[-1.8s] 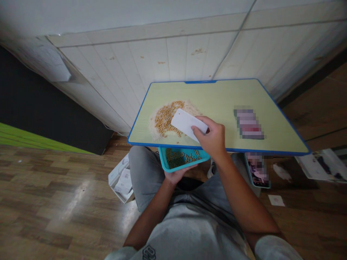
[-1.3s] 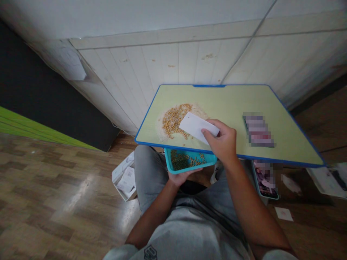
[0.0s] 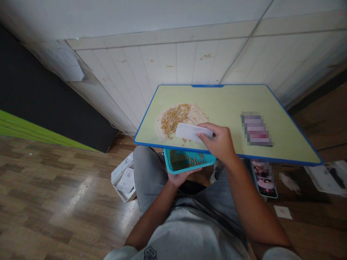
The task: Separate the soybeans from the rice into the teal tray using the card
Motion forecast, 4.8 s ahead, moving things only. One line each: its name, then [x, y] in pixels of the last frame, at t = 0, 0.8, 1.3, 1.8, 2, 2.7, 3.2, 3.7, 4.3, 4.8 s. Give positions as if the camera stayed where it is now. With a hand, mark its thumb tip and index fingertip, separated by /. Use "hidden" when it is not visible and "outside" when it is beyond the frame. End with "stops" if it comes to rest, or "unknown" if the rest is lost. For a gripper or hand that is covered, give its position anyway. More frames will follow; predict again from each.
white card: [192, 132] [190, 139] [190, 141] [193, 137] [190, 141] [204, 129] [201, 127] [197, 129] [192, 132] [189, 138]
right hand: [199, 134]/[193, 130] [195, 139]/[191, 137] [195, 140]/[190, 139] [199, 137]/[196, 134] [196, 140]/[191, 138] [209, 130]/[207, 125] [206, 128]/[203, 123] [202, 131]/[199, 125] [198, 133]/[194, 129] [194, 137]/[190, 135]

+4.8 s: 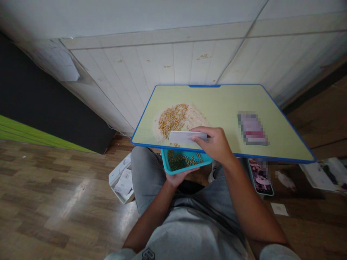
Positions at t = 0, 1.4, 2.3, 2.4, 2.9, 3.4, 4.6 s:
white card: [187, 137] [174, 138] [180, 138] [178, 137] [171, 135] [170, 136] [162, 136]
right hand: [191, 137]/[187, 135] [179, 137]/[172, 134] [186, 138]/[179, 135] [184, 137]/[178, 134] [176, 135]/[169, 131] [175, 136]/[169, 132] [168, 135]/[161, 131]

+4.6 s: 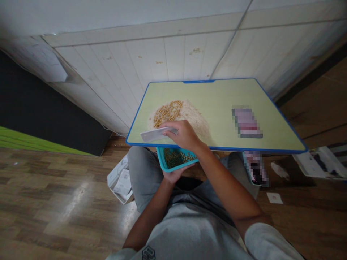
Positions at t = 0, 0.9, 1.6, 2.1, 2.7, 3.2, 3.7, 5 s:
white card: [157, 134] [155, 134] [167, 118] [174, 132] [180, 129] [172, 129] [174, 123] [178, 119]
right hand: [163, 133]/[156, 129] [160, 132]/[154, 130] [172, 120]/[168, 112] [179, 133]/[176, 127] [183, 131]/[182, 125] [176, 132]/[175, 126] [177, 126]/[176, 120] [181, 121]/[181, 116]

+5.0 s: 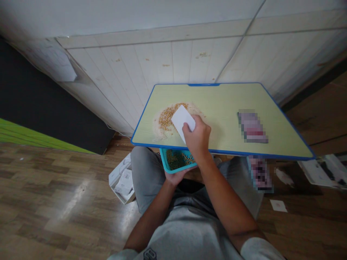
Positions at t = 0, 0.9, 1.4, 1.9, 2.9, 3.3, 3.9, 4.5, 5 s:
white card: [183, 121] [183, 119] [199, 116] [192, 129] [187, 140] [186, 141] [189, 132] [193, 128] [194, 127]
right hand: [186, 123]/[186, 118] [187, 119]/[187, 113] [204, 118]/[204, 113] [197, 130]/[193, 127] [191, 140]/[187, 136] [191, 140]/[186, 136] [194, 133]/[191, 129] [198, 130]/[197, 125] [202, 133]/[198, 124]

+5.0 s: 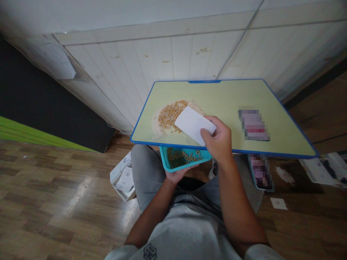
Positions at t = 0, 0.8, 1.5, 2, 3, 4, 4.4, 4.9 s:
white card: [194, 125] [192, 120] [195, 117] [194, 118] [193, 120] [196, 127] [202, 128] [210, 136]
right hand: [202, 131]/[198, 122] [200, 125]/[198, 108] [202, 122]/[194, 108] [202, 122]/[192, 109] [201, 124]/[191, 111] [206, 128]/[196, 117] [212, 130]/[204, 118] [219, 139]/[214, 128]

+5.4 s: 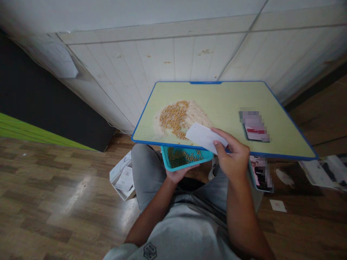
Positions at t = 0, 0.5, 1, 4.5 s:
white card: [205, 138] [196, 138] [189, 139] [196, 133]
left hand: [168, 152]/[182, 144] [168, 152]/[181, 145] [168, 152]/[180, 144] [174, 149]/[182, 142]
right hand: [215, 141]/[210, 130] [206, 141]/[200, 131] [198, 140]/[188, 131] [204, 135]/[197, 126]

